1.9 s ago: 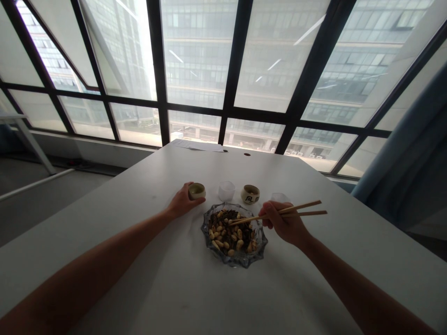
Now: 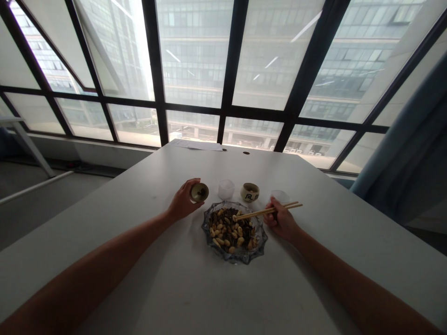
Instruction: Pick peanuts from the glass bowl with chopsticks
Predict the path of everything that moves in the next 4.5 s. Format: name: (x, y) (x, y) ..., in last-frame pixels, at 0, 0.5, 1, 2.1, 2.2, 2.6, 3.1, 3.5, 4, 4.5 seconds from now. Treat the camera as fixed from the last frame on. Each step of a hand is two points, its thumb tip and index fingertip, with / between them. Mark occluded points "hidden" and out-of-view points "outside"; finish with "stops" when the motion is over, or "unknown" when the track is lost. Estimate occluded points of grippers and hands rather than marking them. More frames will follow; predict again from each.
pair of wooden chopsticks: (268, 211) (267, 211) (267, 212) (263, 212) (270, 207) (287, 199) (313, 194) (312, 194) (324, 196) (327, 198)
peanut: (235, 218) (231, 220) (231, 220) (225, 219) (230, 212) (245, 191) (270, 180) (270, 184) (282, 185) (279, 199)
left hand: (203, 201)/(200, 182) (203, 201)/(200, 182) (206, 202)/(197, 183) (230, 191)/(228, 174) (228, 192)/(233, 175) (229, 192)/(235, 174) (253, 200)/(253, 179) (252, 203)/(259, 181) (276, 205)/(270, 181) (275, 202)/(283, 179)
right hand: (269, 195)/(270, 208) (268, 194)/(265, 210) (268, 194)/(265, 210) (268, 193)/(263, 209) (275, 190)/(268, 205) (298, 185)/(284, 197) (325, 181)/(309, 191) (325, 180)/(312, 192) (337, 183)/(326, 194) (340, 182)/(329, 195)

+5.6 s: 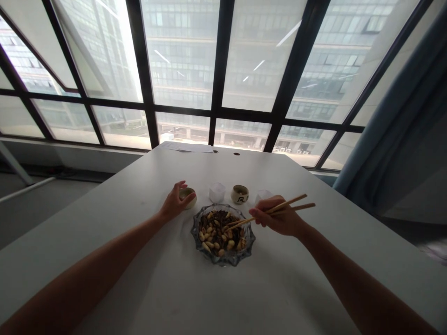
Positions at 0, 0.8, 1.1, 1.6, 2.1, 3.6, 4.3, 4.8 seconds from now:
pair of wooden chopsticks: (270, 212) (264, 210) (263, 210) (265, 208) (265, 213) (257, 211) stops
left hand: (194, 194)/(186, 182) (195, 194)/(186, 183) (194, 194)/(186, 183) (195, 193)/(187, 183) (194, 193)/(187, 184) (197, 205)/(190, 184) (195, 201)/(184, 181) (222, 193)/(222, 175)
right hand: (250, 211)/(257, 224) (247, 208)/(252, 217) (247, 209)/(250, 218) (252, 201)/(255, 213) (246, 212)/(252, 225) (255, 200)/(258, 210) (253, 198)/(256, 209) (251, 198)/(255, 209)

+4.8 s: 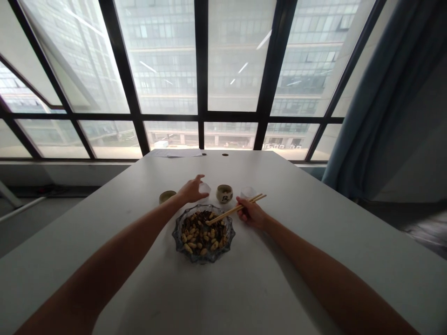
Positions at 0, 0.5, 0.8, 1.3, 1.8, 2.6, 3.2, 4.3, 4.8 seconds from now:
pair of wooden chopsticks: (237, 208) (237, 209) (246, 200) (269, 184) (282, 181) (290, 186) (277, 181) (243, 202) (245, 202)
small translucent plastic cup: (204, 189) (196, 192) stops
peanut: (208, 222) (207, 223) (215, 212) (236, 187) (247, 178) (252, 185) hidden hidden hidden
left hand: (207, 194)/(206, 177) (202, 194)/(199, 178) (222, 190)/(219, 176) (228, 200)/(230, 177) (224, 197)/(218, 175) (246, 197)/(252, 174) (230, 189)/(230, 173) (181, 204)/(169, 189) (182, 207)/(172, 190)
right hand: (234, 196)/(238, 206) (234, 196)/(237, 207) (245, 185)/(247, 196) (269, 172)/(270, 183) (281, 170)/(283, 180) (287, 173)/(286, 183) (282, 163)/(272, 180) (229, 197)/(231, 209) (232, 192)/(235, 207)

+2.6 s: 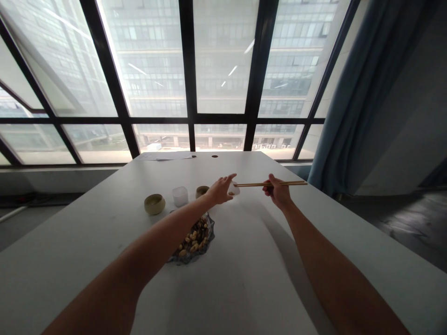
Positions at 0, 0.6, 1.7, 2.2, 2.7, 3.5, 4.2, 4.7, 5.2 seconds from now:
pair of wooden chopsticks: (270, 184) (256, 181) (222, 202) (224, 201) (227, 195) (232, 191) (230, 191) (215, 210) (208, 216)
small translucent plastic cup: (233, 189) (224, 193) stops
peanut: hidden hidden (191, 222) (190, 225) (194, 205) (191, 195) hidden hidden hidden
left hand: (231, 197)/(236, 174) (216, 190)/(216, 175) (167, 207)/(156, 192) (168, 209)/(158, 193) (166, 208)/(158, 191) stops
right hand: (268, 172)/(267, 182) (260, 164)/(252, 180) (208, 197)/(213, 209) (211, 192)/(216, 206) (226, 178)/(226, 193) (225, 178)/(223, 191) (219, 181)/(221, 195) (198, 204)/(208, 218) (190, 217)/(200, 226)

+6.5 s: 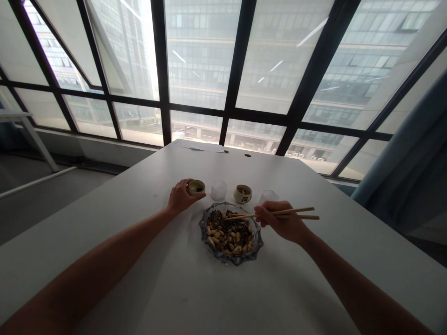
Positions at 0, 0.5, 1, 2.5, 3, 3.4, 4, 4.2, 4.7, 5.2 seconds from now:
pair of wooden chopsticks: (271, 215) (271, 211) (265, 212) (292, 204) (298, 199) (280, 214) (274, 207) (267, 210) (265, 211) (271, 218)
left hand: (204, 194)/(193, 181) (203, 192)/(193, 184) (214, 189)/(208, 174) (244, 202)/(252, 178) (244, 201)/(247, 177) (237, 188)/(236, 176) (201, 196)/(192, 180) (200, 197)/(193, 180) (198, 197)/(195, 179) (200, 194)/(192, 180)
right hand: (254, 208)/(258, 221) (259, 201)/(260, 215) (255, 200)/(253, 214) (281, 190)/(278, 204) (288, 184)/(280, 197) (261, 209)/(265, 222) (268, 195)/(264, 206) (265, 198)/(262, 208) (263, 200)/(260, 209) (253, 211)/(256, 223)

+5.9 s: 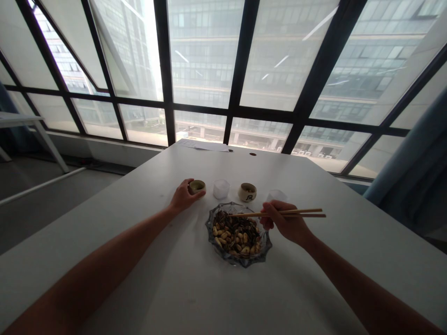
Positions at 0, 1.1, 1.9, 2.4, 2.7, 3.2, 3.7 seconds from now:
pair of wooden chopsticks: (278, 214) (292, 201) (271, 211) (273, 206) (270, 210) (268, 212) (278, 196)
left hand: (204, 192)/(194, 180) (221, 196)/(226, 177) (222, 193)/(219, 177) (203, 192)/(192, 176) (203, 193)/(193, 180) stops
right hand: (263, 203)/(262, 215) (290, 186)/(280, 196) (260, 199)/(257, 214) (270, 192)/(263, 205) (270, 194)/(266, 207) (269, 199)/(265, 210) (281, 181)/(272, 192)

